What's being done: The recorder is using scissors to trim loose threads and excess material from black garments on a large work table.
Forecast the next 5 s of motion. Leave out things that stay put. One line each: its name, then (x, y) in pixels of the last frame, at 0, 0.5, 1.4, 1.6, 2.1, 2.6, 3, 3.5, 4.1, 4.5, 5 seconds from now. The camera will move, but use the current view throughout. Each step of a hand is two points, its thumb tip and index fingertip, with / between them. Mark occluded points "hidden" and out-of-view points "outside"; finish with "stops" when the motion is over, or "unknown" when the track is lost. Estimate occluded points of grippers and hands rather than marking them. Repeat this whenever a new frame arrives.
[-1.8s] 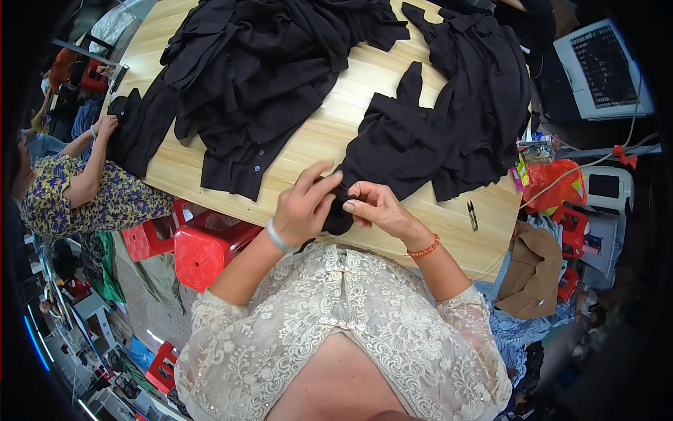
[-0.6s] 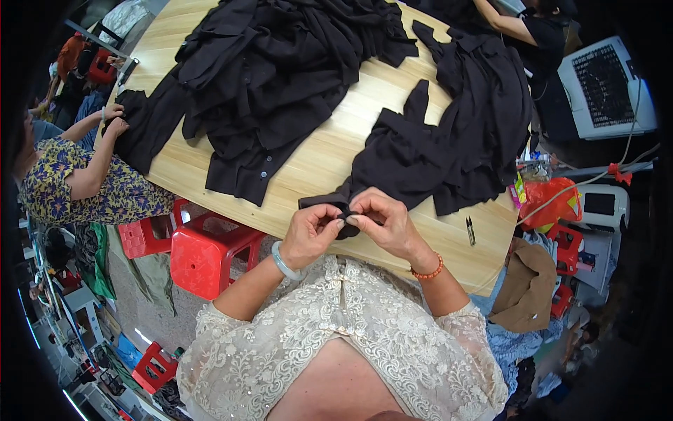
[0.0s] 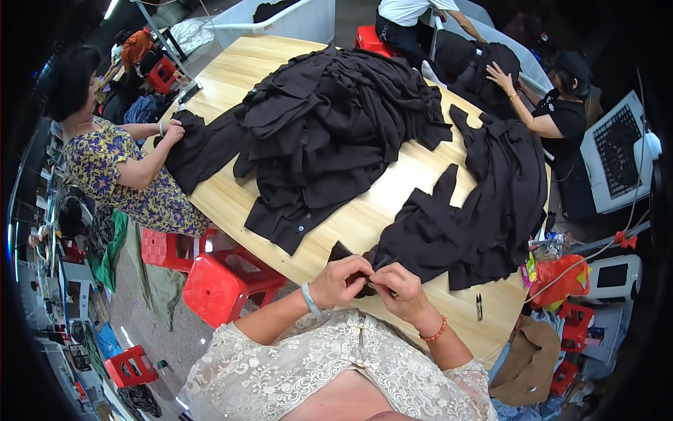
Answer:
black button-up shirt: (421, 240) (417, 238) (410, 249) (413, 246) (413, 246) (358, 255) (380, 262) (311, 91) hidden hidden hidden
black button-up shirt: hidden hidden hidden hidden hidden hidden hidden hidden (309, 69) (356, 103) (364, 222)
left hand: (364, 279)/(371, 272) (362, 284)/(364, 279) (362, 273)/(364, 264) (361, 271)/(363, 265) (353, 254)/(355, 248) (323, 233)/(311, 214) (382, 281)/(375, 263) (275, 37)/(274, 34) (293, 91)/(292, 86) (328, 216)/(333, 210) (288, 279)/(283, 274)
right hand: (376, 285)/(377, 279) (369, 287)/(372, 281) (367, 274)/(365, 271) (366, 272)/(365, 269) (368, 263)/(366, 257) (389, 243)/(393, 250) (382, 237)/(391, 251) (421, 210)/(415, 216) (385, 159)/(383, 165) (422, 116)/(427, 109) (387, 227)/(387, 204)

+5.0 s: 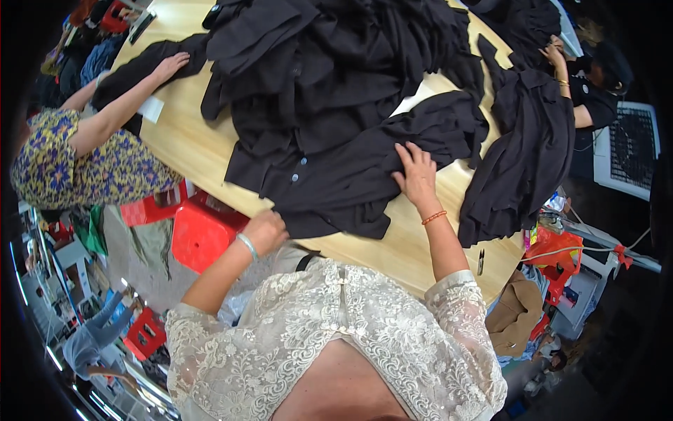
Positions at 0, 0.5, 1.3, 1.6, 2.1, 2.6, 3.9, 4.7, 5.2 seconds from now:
black button-up shirt: (373, 168) (387, 171) (393, 169) (397, 167) (403, 169) (410, 160) (388, 175) (384, 181) (397, 188)
left hand: (287, 235)/(280, 230) (327, 221)/(320, 201) (321, 211)/(320, 191) (335, 193)/(339, 181) (347, 193)/(346, 185) (353, 191)/(352, 189) (373, 215)/(367, 205) (364, 210)/(360, 207) (358, 217)/(354, 204)
right hand: (399, 173)/(401, 148) (466, 169)/(467, 163) (364, 185)/(362, 178) (366, 177)/(371, 179) (356, 187)/(350, 182) (359, 197)/(365, 194) (361, 186)/(367, 184) (366, 215)/(370, 210) (366, 220)/(366, 212)

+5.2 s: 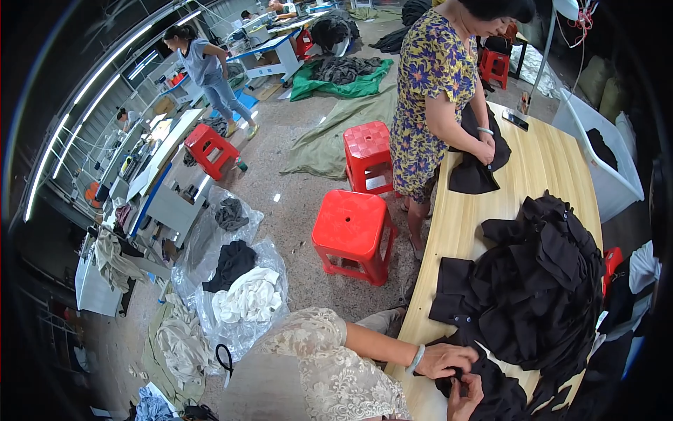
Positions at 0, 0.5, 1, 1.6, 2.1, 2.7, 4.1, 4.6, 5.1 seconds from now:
left hand: (453, 372)/(464, 366) (451, 378)/(457, 373) (444, 385)/(449, 380) (444, 382)/(448, 377) (434, 357)/(437, 357) (438, 352)/(443, 350) (432, 379)/(442, 374) (435, 383)/(454, 372) (445, 377)/(446, 376)
right hand: (455, 379)/(464, 376) (457, 382)/(460, 379) (451, 386)/(454, 386) (450, 387)/(453, 388) (456, 377)/(462, 376) (442, 363)/(446, 365) (461, 377)/(462, 381) (466, 375)/(467, 379) (455, 382)/(457, 384)

